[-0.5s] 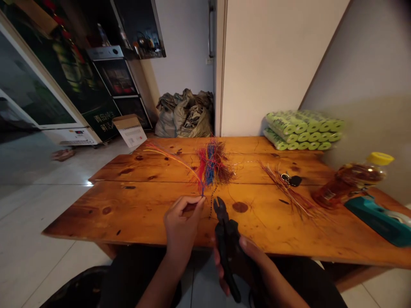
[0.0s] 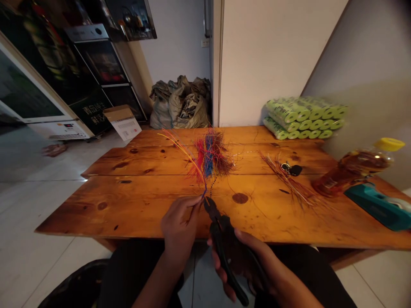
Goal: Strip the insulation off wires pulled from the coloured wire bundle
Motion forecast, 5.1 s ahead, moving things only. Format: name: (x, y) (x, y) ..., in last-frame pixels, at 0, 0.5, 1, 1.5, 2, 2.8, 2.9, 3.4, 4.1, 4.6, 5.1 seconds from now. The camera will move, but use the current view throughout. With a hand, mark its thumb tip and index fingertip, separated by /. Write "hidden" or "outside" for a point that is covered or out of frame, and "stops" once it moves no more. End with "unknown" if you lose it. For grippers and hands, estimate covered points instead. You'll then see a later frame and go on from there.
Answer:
green-handled cutting pliers: (223, 238) (225, 233) (226, 228) (221, 230) (218, 231) (213, 233) (212, 234) (210, 232) (210, 229) (213, 229) (222, 226)
orange wire with blue sleeve: (193, 162) (189, 174) (190, 186) (185, 193) (184, 191) (185, 190) (184, 190) (176, 200) (175, 196) (177, 194) (172, 198)
left hand: (198, 203)/(202, 201) (204, 209)/(205, 206) (210, 209)/(208, 207) (202, 205)/(200, 208) (203, 206)/(201, 210) (204, 205)/(202, 207) (203, 206)/(201, 207) (200, 206)/(199, 206) (199, 203)/(197, 206) (201, 204)/(199, 206) (198, 202)/(196, 204)
right hand: (234, 226)/(208, 242) (234, 225)/(215, 236) (229, 227)/(223, 241) (222, 237)/(219, 242) (220, 236)/(219, 247) (220, 232)/(215, 246) (219, 232)/(215, 248) (220, 226)/(208, 243) (220, 227)/(209, 238) (219, 228)/(214, 240) (229, 217)/(217, 232)

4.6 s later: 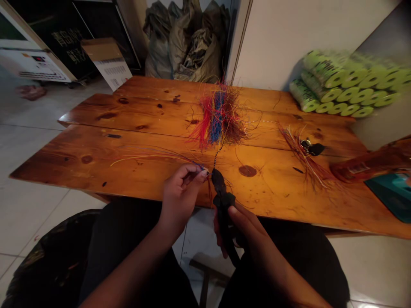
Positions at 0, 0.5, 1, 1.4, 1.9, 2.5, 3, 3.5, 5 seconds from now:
green-handled cutting pliers: (224, 205) (233, 202) (233, 171) (239, 165) (239, 165) (235, 170) (282, 177) (280, 172) (274, 173)
orange wire with blue sleeve: (175, 157) (169, 160) (192, 154) (218, 181) (324, 142) hidden hidden hidden hidden
left hand: (206, 172)/(204, 174) (202, 169)/(199, 171) (202, 167)/(200, 166) (228, 189)/(230, 192) (218, 182)/(222, 186) (205, 178)/(204, 159) (204, 168)/(206, 158) (198, 152)/(209, 151) (180, 134)/(181, 142)
right hand: (228, 203)/(218, 214) (238, 190)/(221, 205) (231, 177)/(236, 166) (227, 182)/(218, 181) (328, 134)/(329, 133) (237, 181)/(237, 164) (276, 181)/(284, 171) (274, 142)/(278, 133) unknown

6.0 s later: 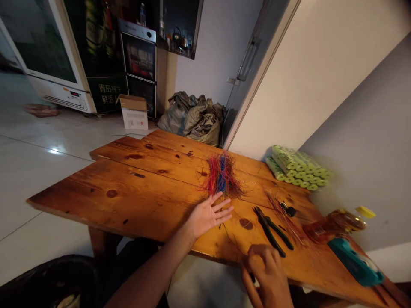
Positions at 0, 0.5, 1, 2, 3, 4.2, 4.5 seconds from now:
thin red wire strands: hidden hidden hidden (204, 221) (215, 226) (227, 224) (226, 224)
left hand: (214, 196)/(221, 194) (209, 196)/(210, 198) (208, 194)/(208, 197) (209, 196)/(207, 196) (219, 206)/(220, 196) (224, 210)/(226, 216) (225, 211)/(227, 216)

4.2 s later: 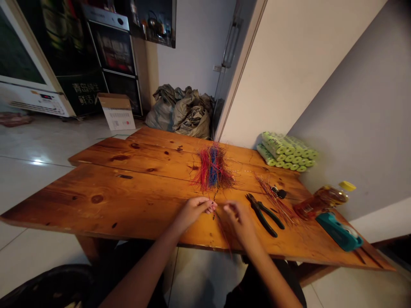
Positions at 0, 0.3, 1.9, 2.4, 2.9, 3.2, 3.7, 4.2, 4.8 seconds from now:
thin red wire strands: (217, 214) (217, 214) (216, 214) (217, 215) (219, 219) (220, 219) (221, 222) (231, 232) (230, 242)
left hand: (213, 201)/(217, 206) (215, 202)/(217, 207) (213, 202)/(212, 204) (213, 204)/(213, 206) (216, 207)/(216, 208) (216, 207)/(216, 208) (218, 208)/(217, 210) (225, 220)/(223, 222) (230, 230)/(227, 233)
right hand: (225, 206)/(224, 205) (239, 191)/(239, 190) (228, 187)/(223, 190) (227, 193)/(230, 199) unknown

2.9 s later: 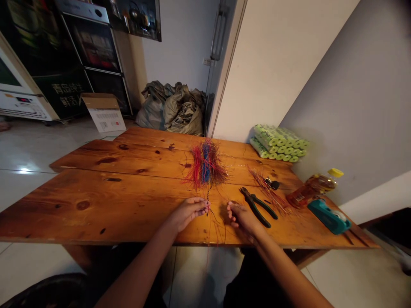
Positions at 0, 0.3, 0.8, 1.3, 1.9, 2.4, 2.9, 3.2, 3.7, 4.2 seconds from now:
thin red wire strands: (213, 216) (213, 215) (215, 218) (224, 228) (224, 238) (225, 240) (224, 241) (225, 236) (244, 236) (244, 239)
left hand: (208, 204)/(209, 205) (209, 203)/(209, 204) (210, 205)/(210, 206) (218, 216)/(217, 218) (223, 226)/(221, 229) (226, 230)/(224, 233) (226, 235)/(224, 235) (227, 232)/(225, 235) (244, 222)/(242, 223) (238, 225)/(234, 217)

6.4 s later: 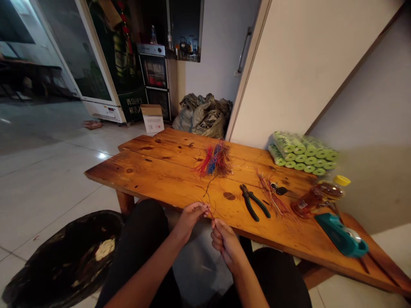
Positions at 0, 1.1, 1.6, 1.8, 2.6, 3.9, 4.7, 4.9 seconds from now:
thin red wire strands: (213, 217) (202, 207) (196, 200) (192, 204) (187, 199) (193, 204) (207, 220) (206, 218)
left hand: (209, 208)/(209, 211) (182, 196)/(182, 193) (174, 196)/(175, 191) (173, 196)/(174, 192) (168, 193)/(168, 189) (177, 194)/(177, 193) (200, 209)/(199, 211) (201, 210)/(201, 211)
right hand: (217, 220)/(215, 229) (231, 209)/(229, 211) (238, 205)/(236, 202) (224, 199)/(221, 198) (228, 204)/(226, 201) (228, 220)/(228, 222) (220, 201)/(219, 204) (214, 202)/(213, 204)

